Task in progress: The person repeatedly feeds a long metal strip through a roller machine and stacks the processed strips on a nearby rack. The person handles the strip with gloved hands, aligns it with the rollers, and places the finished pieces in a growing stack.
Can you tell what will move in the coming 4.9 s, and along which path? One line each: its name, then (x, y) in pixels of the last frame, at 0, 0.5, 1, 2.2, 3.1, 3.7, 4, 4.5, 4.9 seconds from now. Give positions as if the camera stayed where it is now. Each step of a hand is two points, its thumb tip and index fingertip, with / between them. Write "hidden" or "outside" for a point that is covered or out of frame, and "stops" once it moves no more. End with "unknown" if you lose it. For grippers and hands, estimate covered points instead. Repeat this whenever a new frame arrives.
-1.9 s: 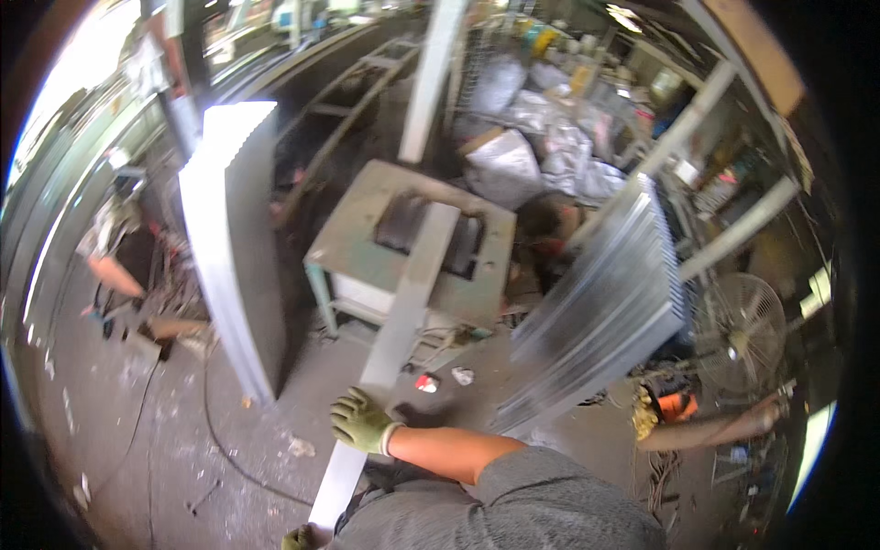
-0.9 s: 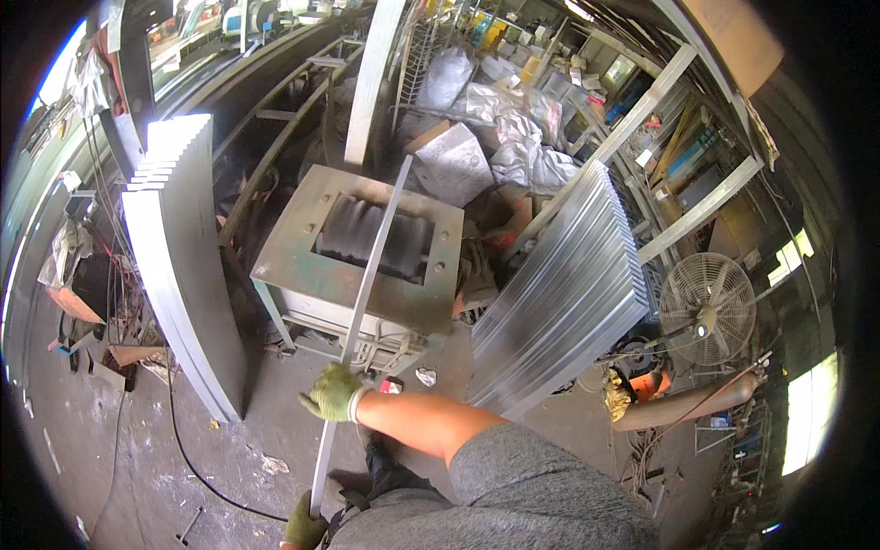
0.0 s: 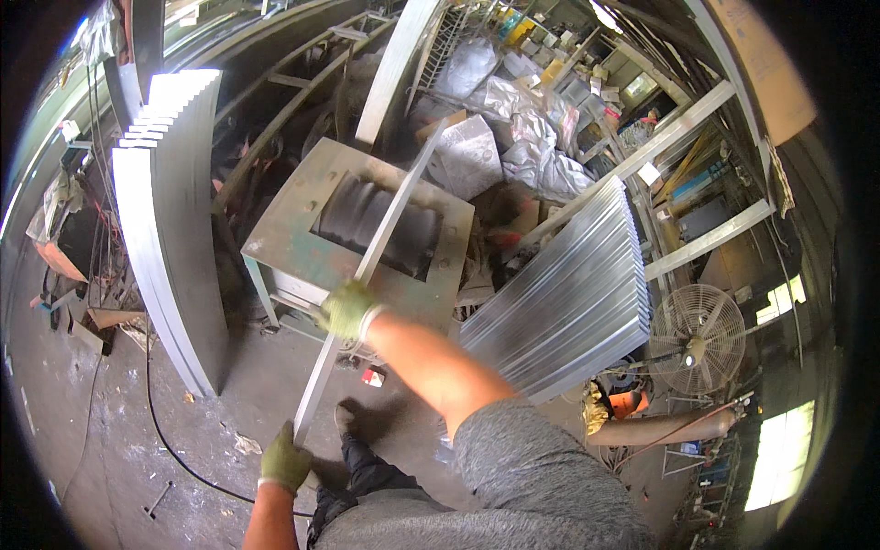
long silver metal strip: (357, 286) (348, 334) (332, 363) (334, 367) (351, 329) (338, 390) (330, 420) (358, 320) (337, 396)
left hand: (300, 450)/(288, 426) (297, 508)/(290, 486) outside/(265, 535) (283, 541)/(272, 526) (309, 449)/(301, 456) (279, 522)/(285, 527) outside (303, 447)/(298, 455) (279, 535)/(282, 541)
right hand: (313, 312)/(339, 320) (294, 399)/(318, 402) (269, 478)/(288, 475) (280, 462)/(295, 457) (310, 327)/(327, 334) (281, 433)/(298, 435) (272, 493)/(285, 493) (315, 331)/(335, 337) (280, 460)/(294, 460)

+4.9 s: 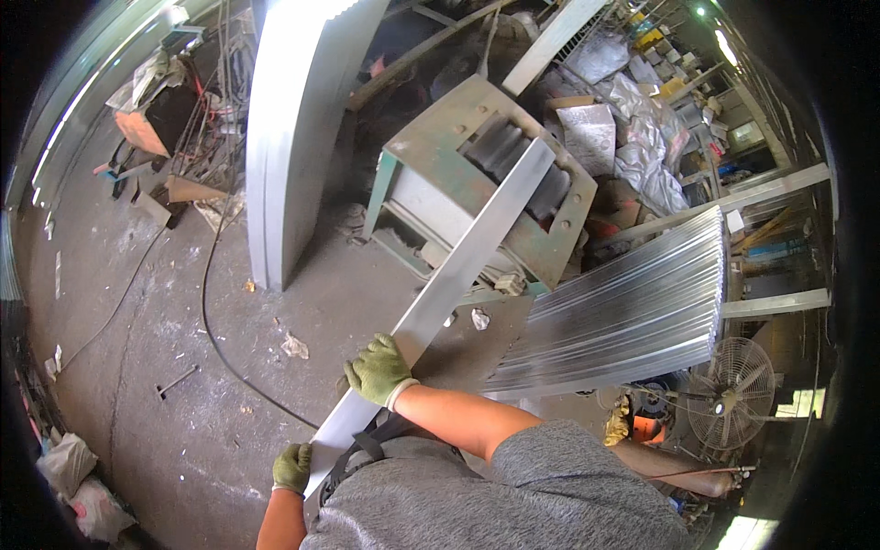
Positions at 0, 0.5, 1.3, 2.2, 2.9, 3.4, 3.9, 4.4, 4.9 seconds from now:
long silver metal strip: (424, 319) (384, 340) (455, 276) (143, 103) (243, 57) (293, 64) (312, 74) (315, 81) (307, 73)
left hand: (307, 445)/(305, 453) (275, 464)/(272, 468) (316, 401)/(299, 366) (191, 108)/(155, 108) (246, 68)/(219, 57) (289, 77)/(263, 67) (314, 92)/(296, 83) (313, 94)/(301, 103) (272, 123)/(272, 124)
right hand: (347, 366)/(360, 370) (338, 369)/(340, 348) (440, 293)/(432, 281) (455, 295)/(447, 297) (482, 332)/(480, 328) (466, 293)/(468, 296) (441, 284)/(448, 289) (437, 301)/(444, 305) (423, 273)/(434, 281)

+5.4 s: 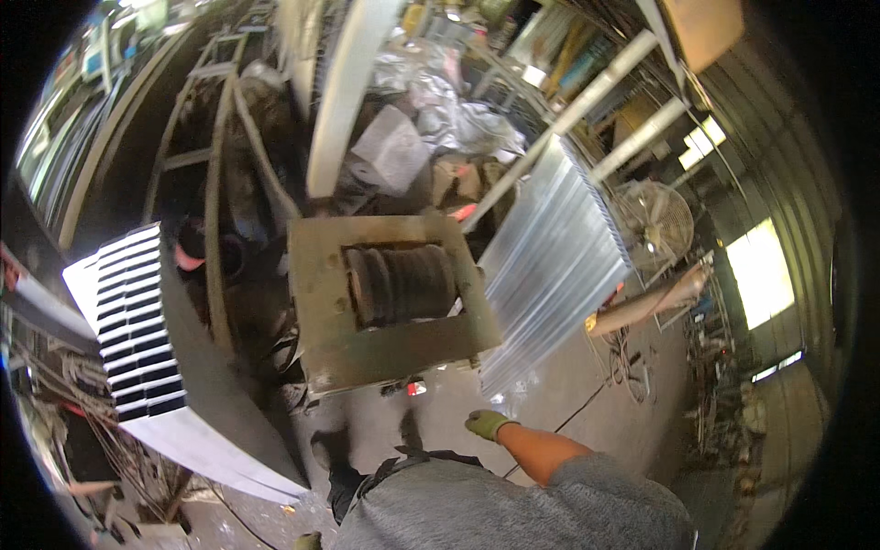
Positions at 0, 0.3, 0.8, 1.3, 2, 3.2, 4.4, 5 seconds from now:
long silver metal strip: hidden (563, 334) (565, 321) (561, 313) (622, 327) (433, 381) (413, 394) (417, 434)
left hand: (302, 522)/(302, 525) (284, 484)/(288, 485) (311, 497)/(310, 498) (331, 518)/(333, 523) (386, 491)/(365, 485) (434, 538)/(405, 533) (459, 546)/(444, 546) outside
right hand: (462, 426)/(467, 417) (519, 383)/(536, 377) (563, 306)/(587, 304) (562, 294)/(580, 296) (599, 338)/(605, 329) (430, 391)/(417, 379) (388, 357)/(379, 354) (403, 432)/(399, 415)

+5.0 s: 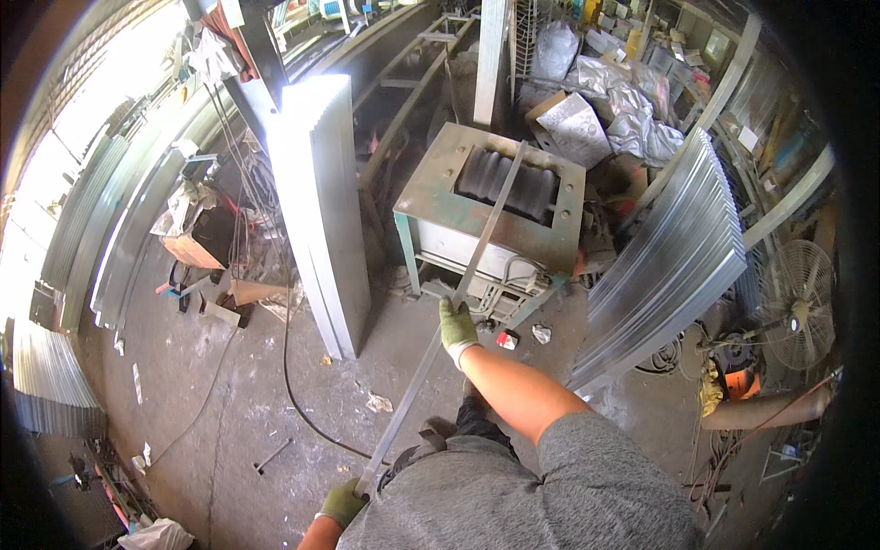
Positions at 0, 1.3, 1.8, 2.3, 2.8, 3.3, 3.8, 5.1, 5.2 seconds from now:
long silver metal strip: (451, 311) (499, 179) (507, 152) (520, 145) (501, 194) (484, 276) (466, 339) (494, 242) (493, 248)
left hand: (367, 494)/(362, 485) (463, 289)/(449, 299) (479, 232)/(464, 236) (489, 231)/(481, 232) (458, 325)/(446, 336) (419, 451)/(410, 451) (393, 514)/(385, 506) (449, 354)/(443, 373) (445, 364)/(440, 382)
right hand: (440, 296)/(454, 299) (533, 352)/(529, 365) (553, 377)/(553, 387) (542, 379)/(541, 389) (514, 296)/(513, 299) (460, 302)/(468, 296) (436, 402)/(439, 394) (469, 225)/(480, 234) (467, 234)/(479, 242)

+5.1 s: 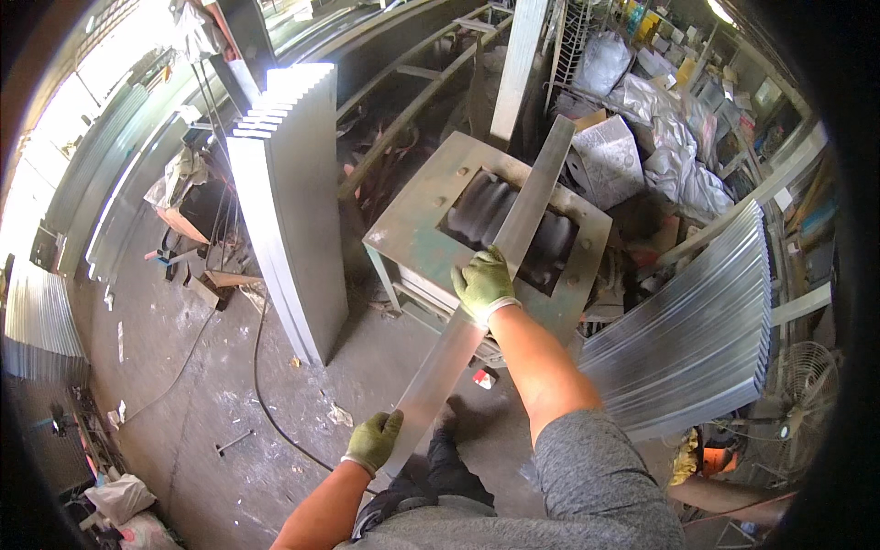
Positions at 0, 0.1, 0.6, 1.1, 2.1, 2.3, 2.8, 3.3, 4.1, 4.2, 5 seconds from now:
long silver metal strip: (480, 296) (477, 303) (454, 348) (431, 389) (498, 264) (518, 226) (517, 215) (530, 212) (526, 220) stops
left hand: (400, 414)/(393, 426) (395, 422)/(390, 433) (361, 465)/(360, 472) (329, 508)/(328, 512) (423, 383)/(406, 386) (461, 329)/(442, 328) (463, 337)/(447, 331) (488, 307)/(477, 298) (495, 320)/(482, 307) (488, 326)/(477, 315) (465, 338)/(443, 340)
right hand: (455, 269)/(468, 278) (450, 280)/(464, 289) (414, 346)/(429, 351) (367, 421)/(380, 424) (444, 303)/(450, 287) (463, 285)/(467, 272) (467, 268)/(470, 264) (485, 242)/(488, 238) (490, 244)/(492, 240) (486, 253)/(488, 248) (470, 255)/(472, 248)

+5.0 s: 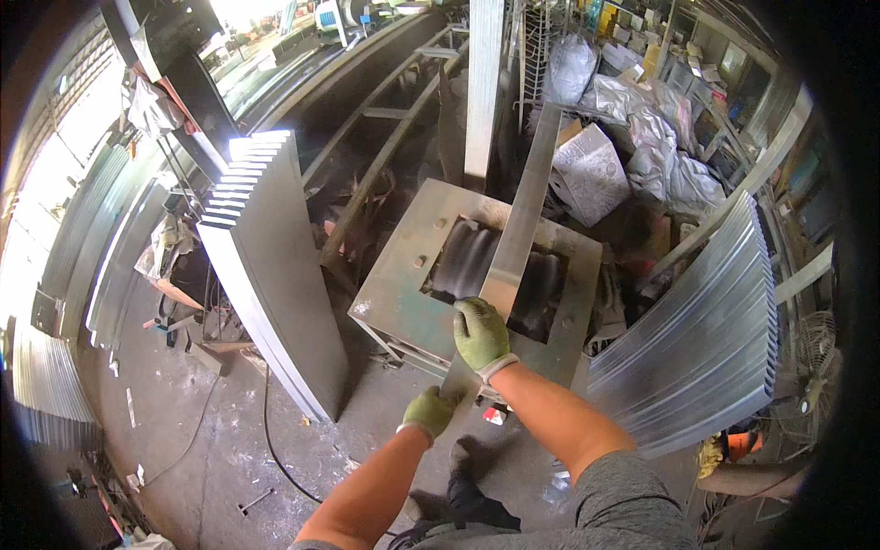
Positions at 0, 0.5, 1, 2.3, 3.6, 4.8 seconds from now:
long silver metal strip: (507, 265) (513, 271) (498, 320) (459, 403) (447, 408) (506, 235)
left hand: (466, 392)/(445, 394) (485, 372)/(462, 381) (454, 442)/(437, 447) (371, 531)/(375, 540) outside (452, 358)/(439, 361)
right hand: (458, 312)/(460, 303) (475, 271)/(481, 269) (449, 345)/(455, 341) (391, 494)/(390, 482) (355, 509)/(375, 508) (511, 446)/(518, 429)

